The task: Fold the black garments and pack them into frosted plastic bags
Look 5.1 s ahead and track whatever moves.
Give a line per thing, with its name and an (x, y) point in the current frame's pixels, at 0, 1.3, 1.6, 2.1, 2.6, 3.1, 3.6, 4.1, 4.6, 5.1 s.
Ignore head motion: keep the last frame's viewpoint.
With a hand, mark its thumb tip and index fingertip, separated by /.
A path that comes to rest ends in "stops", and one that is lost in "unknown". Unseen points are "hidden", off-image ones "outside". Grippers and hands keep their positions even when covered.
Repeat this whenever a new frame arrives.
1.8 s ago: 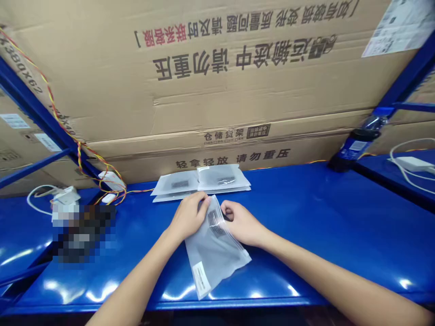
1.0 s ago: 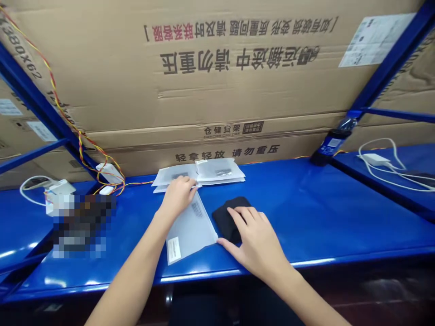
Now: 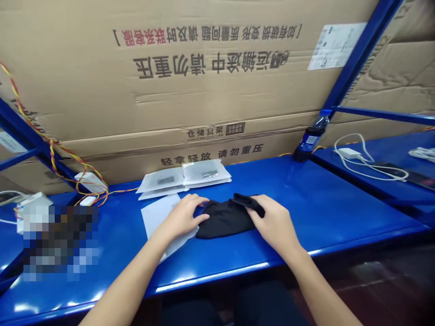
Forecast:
black garment: (228, 218) (244, 230) (240, 235) (233, 228) (232, 225) (234, 230) (239, 234) (233, 226) (252, 219) (247, 225)
left hand: (207, 215)/(211, 203) (209, 253)/(215, 254) (218, 219)/(222, 218) (214, 193)/(207, 197) (210, 189)/(204, 191) (223, 270)/(223, 244) (184, 237)/(180, 236) (229, 240)/(233, 225) (238, 257)/(243, 240) (225, 257)/(230, 241)
right hand: (248, 203)/(246, 200) (306, 233)/(301, 235) (276, 212)/(267, 210) (249, 175)/(252, 184) (248, 175)/(247, 177) (285, 243)/(270, 216) (300, 219)/(291, 221) (271, 205)/(274, 209) (275, 188)/(275, 189) (270, 210)/(282, 217)

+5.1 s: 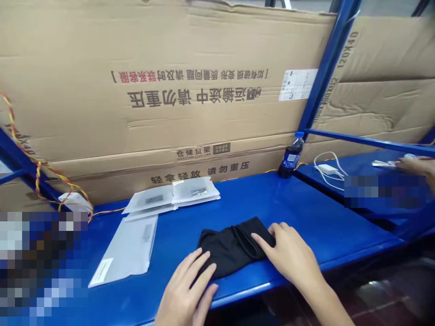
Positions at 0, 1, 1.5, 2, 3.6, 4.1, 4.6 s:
black garment: (235, 246) (212, 258) (229, 279) hidden (188, 256) (205, 251) (222, 247)
frosted plastic bag with label: (128, 248) (126, 248) (157, 243) (194, 237) (182, 245) (203, 244) (214, 247)
left hand: (211, 284)/(216, 265) (154, 244)/(146, 239) unknown
right hand: (258, 230)/(270, 237) (201, 293)/(202, 241) (234, 287)/(222, 265) unknown

